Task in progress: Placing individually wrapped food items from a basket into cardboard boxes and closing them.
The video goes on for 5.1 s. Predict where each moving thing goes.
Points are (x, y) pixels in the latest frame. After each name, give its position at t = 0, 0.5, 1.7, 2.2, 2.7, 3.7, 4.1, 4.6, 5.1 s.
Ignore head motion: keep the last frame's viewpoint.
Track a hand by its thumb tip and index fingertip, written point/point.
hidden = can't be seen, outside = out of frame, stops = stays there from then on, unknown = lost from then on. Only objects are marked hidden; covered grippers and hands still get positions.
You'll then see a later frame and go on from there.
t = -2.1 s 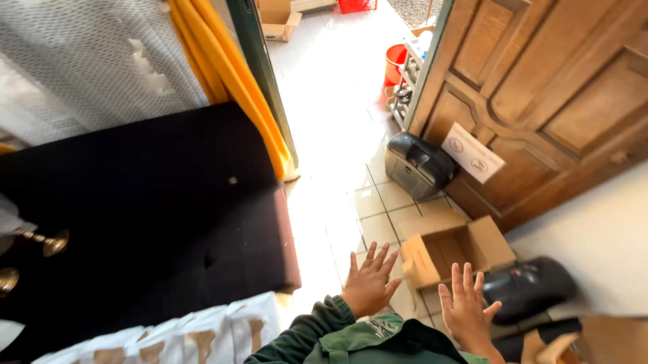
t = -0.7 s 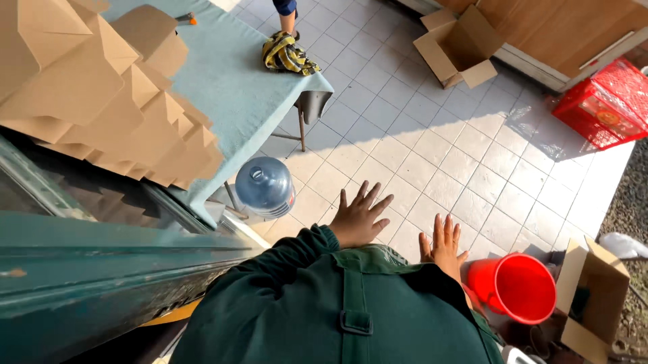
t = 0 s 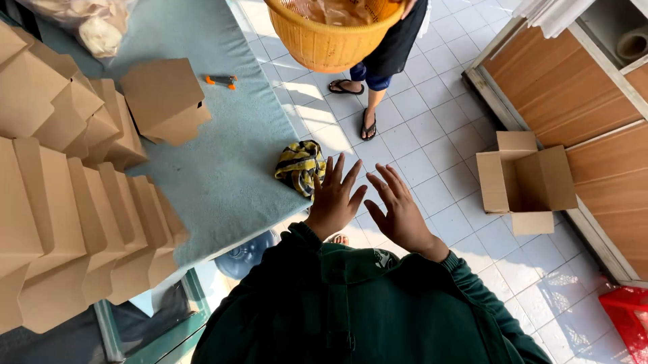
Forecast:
orange plastic basket: (334, 25) (445, 14) outside outside outside outside outside outside outside
left hand: (365, 195)/(360, 166) (402, 66)/(379, 51) outside unknown
right hand: (366, 210)/(368, 179) (418, 78)/(423, 32) outside outside outside outside outside outside outside

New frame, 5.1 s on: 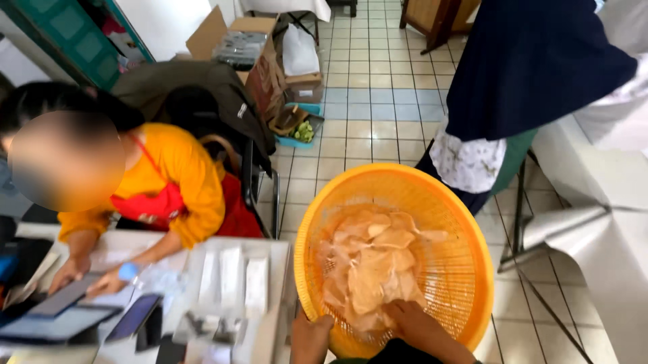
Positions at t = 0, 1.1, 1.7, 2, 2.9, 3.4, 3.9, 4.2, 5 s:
orange plastic basket: (393, 263) (373, 38) outside outside outside outside outside outside outside
left hand: (327, 316)/(321, 306) (337, 44)/(334, 47) outside outside outside outside outside outside outside
right hand: (395, 333)/(382, 307) (369, 76)/(366, 68) outside outside outside outside outside outside outside

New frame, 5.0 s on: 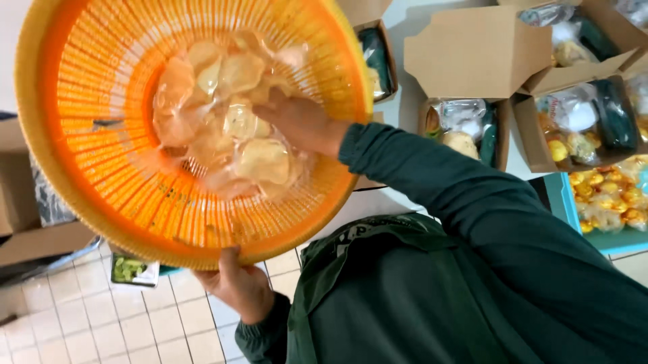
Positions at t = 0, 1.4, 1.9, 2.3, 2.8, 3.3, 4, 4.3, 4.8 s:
orange plastic basket: (194, 111) (383, 43) (457, 47) (416, 12) (455, 12) (472, 9) outside outside (470, 12)
wrapped cracker packet: (248, 119) outside stops
wrapped cracker packet: hidden hidden (408, 84) (562, 58) hidden hidden hidden hidden hidden
wrapped cracker packet: hidden hidden hidden hidden hidden (573, 92) (621, 66) (635, 58) outside
left hand: (227, 250)/(196, 238) (356, 201)/(322, 172) (391, 169)/(373, 138) (400, 157)/(372, 131) (450, 158)/(430, 135) (451, 162)/(425, 136) (454, 154)/(436, 124) (458, 149)/(438, 121) (457, 165)/(440, 143)
right hand: (287, 130)/(255, 108) (606, 106)/(611, 94) (500, 84)/(501, 61) (625, 41)/(647, 19) (609, 39)/(617, 19) (555, 71)/(546, 50) unknown

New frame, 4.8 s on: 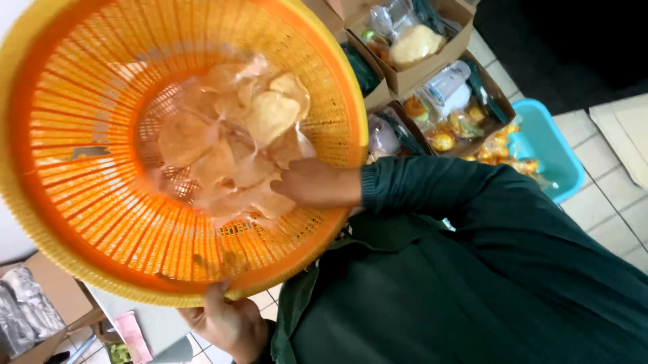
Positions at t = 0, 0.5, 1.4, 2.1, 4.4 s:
orange plastic basket: (177, 136) (152, 118) (177, 160) (37, 115) (55, 262)
wrapped cracker packet: (268, 195) (421, 105) hidden (428, 191) (428, 191)
wrapped cracker packet: hidden hidden (226, 144) (434, 51) outside
left hand: (219, 279)/(190, 270) (184, 279)/(153, 268) (213, 299)/(182, 292) (86, 301)/(10, 272) (103, 344)/(97, 340)
right hand: (289, 190)/(282, 186) (432, 101)/(424, 92) (279, 130)/(253, 117) (466, 26)/(461, 14) outside

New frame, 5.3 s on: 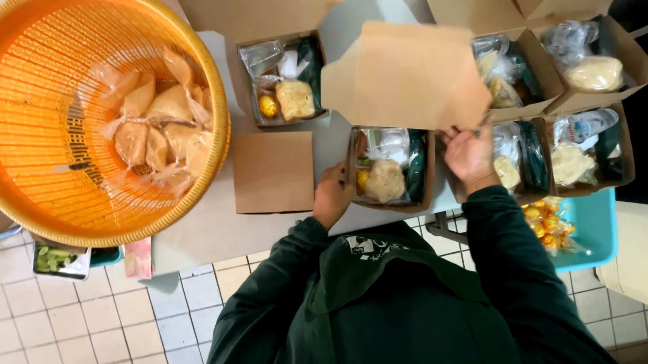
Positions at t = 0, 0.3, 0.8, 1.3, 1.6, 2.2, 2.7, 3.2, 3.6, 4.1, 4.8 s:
cardboard meal box: (391, 167) (389, 170) (392, 166) (394, 167) (396, 163) (391, 161) (393, 160) (390, 162) (385, 158) (383, 157) (381, 143)
left hand: (349, 184)/(343, 160) (349, 188)/(341, 176) (361, 205)/(346, 176) (362, 205)/(342, 172) (374, 210)/(362, 169) (367, 200)/(353, 169) (374, 204)/(360, 171) (375, 210)/(358, 173) (375, 208)/(358, 171) (372, 205)/(355, 172) (348, 188)/(352, 160)
right hand: (487, 113)/(453, 112) (443, 141)/(434, 144) (364, 192)/(350, 179) (371, 208)/(357, 177) (438, 187)/(441, 153) (426, 192)/(436, 158) (441, 188)/(431, 162) (423, 199)/(430, 160) (417, 193)/(418, 161) (421, 193)/(418, 173) (391, 189)/(375, 173)

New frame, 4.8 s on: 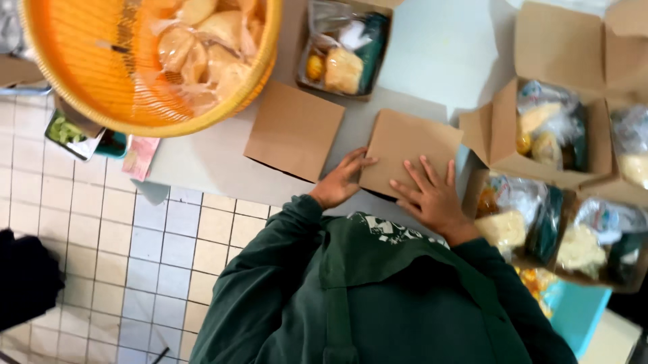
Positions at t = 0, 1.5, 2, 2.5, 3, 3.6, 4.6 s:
cardboard meal box: (410, 157) (380, 140) (380, 140) (380, 140) (380, 140) hidden hidden
cardboard meal box: (343, 49) (433, 161) (429, 171) (428, 174) (435, 174) (441, 177) (428, 173)
left hand: (360, 186)/(375, 161) (380, 158)/(381, 147) (374, 172)/(378, 152) (378, 195)/(382, 169) (366, 200)/(367, 180) (389, 217)/(409, 154) (382, 206)/(390, 148)
right hand: (400, 204)/(392, 183) (472, 193)/(472, 193) (609, 154)/(551, 115) (385, 212)/(371, 170) (378, 199)/(380, 179) (483, 223)/(498, 188) (448, 220)/(471, 195)

